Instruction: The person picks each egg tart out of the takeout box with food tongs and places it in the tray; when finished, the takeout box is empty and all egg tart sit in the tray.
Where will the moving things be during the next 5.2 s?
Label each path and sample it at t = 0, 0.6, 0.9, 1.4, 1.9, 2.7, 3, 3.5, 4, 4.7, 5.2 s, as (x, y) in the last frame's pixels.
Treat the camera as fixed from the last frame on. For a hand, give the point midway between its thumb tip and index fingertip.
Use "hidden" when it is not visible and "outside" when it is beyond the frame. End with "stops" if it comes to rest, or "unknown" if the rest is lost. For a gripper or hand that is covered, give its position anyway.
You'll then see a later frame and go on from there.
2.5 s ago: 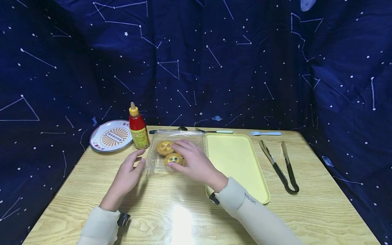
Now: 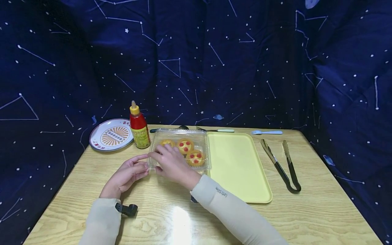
clear plastic takeout box with hinged lid: (180, 150) (180, 150) (180, 150) (179, 149) (179, 150) (178, 149) (178, 149) (180, 147) (181, 142) (182, 137) (182, 135)
right hand: (157, 161) (168, 160) (175, 158) (188, 158) (195, 158) (202, 157) (203, 152) (205, 137) (212, 115) (215, 102) (213, 106)

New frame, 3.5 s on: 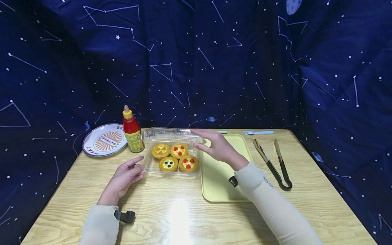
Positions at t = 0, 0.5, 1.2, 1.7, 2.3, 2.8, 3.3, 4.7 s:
clear plastic takeout box with hinged lid: (173, 149) (174, 144) (175, 139) stops
right hand: (197, 138) (203, 117) (207, 104) (205, 108) (209, 109) (215, 115) (234, 133) (273, 159)

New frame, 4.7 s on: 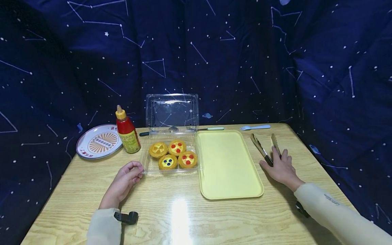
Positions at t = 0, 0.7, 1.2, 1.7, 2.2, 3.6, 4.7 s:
metal food tongs with black handle: (271, 156) (268, 142) (244, 140) (223, 134) (198, 139) (172, 149) (188, 141)
egg tart with yellow fruit: (159, 150) (159, 150) (159, 150) (159, 150) (159, 150) (157, 149) (170, 140)
right hand: (271, 154) (277, 146) (253, 145) (234, 140) (210, 143) (182, 152) (201, 146)

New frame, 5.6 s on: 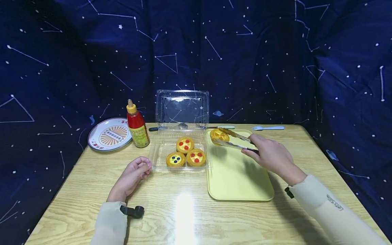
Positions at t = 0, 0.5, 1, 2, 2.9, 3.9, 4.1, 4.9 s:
metal food tongs with black handle: (240, 141) (240, 145) (236, 144) (223, 138) (204, 143) (201, 145) (202, 144) (219, 138)
egg tart with red berries: (185, 145) (185, 145) (185, 145) (185, 145) (185, 145) (183, 145) (184, 143) (197, 134)
right hand: (251, 150) (248, 149) (245, 149) (234, 144) (213, 147) (211, 149) (212, 148) (230, 146)

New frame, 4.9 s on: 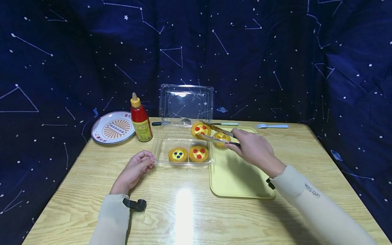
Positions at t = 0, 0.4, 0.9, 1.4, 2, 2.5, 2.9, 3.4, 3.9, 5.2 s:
metal food tongs with black handle: (223, 135) (239, 137) (256, 138) (263, 142) (263, 144) (263, 140) (250, 139) (234, 140) (216, 145) (198, 150)
egg tart with red berries: (201, 131) (217, 129) (235, 130) (244, 135) stops
right hand: (234, 144) (251, 146) (268, 147) (275, 150) (272, 152) (272, 148) (261, 145) (245, 147) (228, 152) (207, 154)

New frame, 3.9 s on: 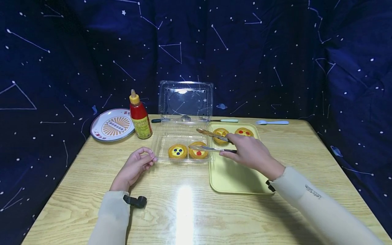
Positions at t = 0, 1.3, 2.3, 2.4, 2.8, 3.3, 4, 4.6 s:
metal food tongs with black handle: (216, 142) (198, 147) (201, 143) (205, 142) (221, 141) (243, 146) (244, 157) (246, 152)
egg tart with blueberries: (178, 152) (176, 150) (181, 142) (184, 141) (199, 139) (224, 142) (225, 153) (225, 152)
right hand: (228, 148) (206, 151) (211, 147) (215, 147) (231, 148) (254, 154) (253, 163) (258, 158)

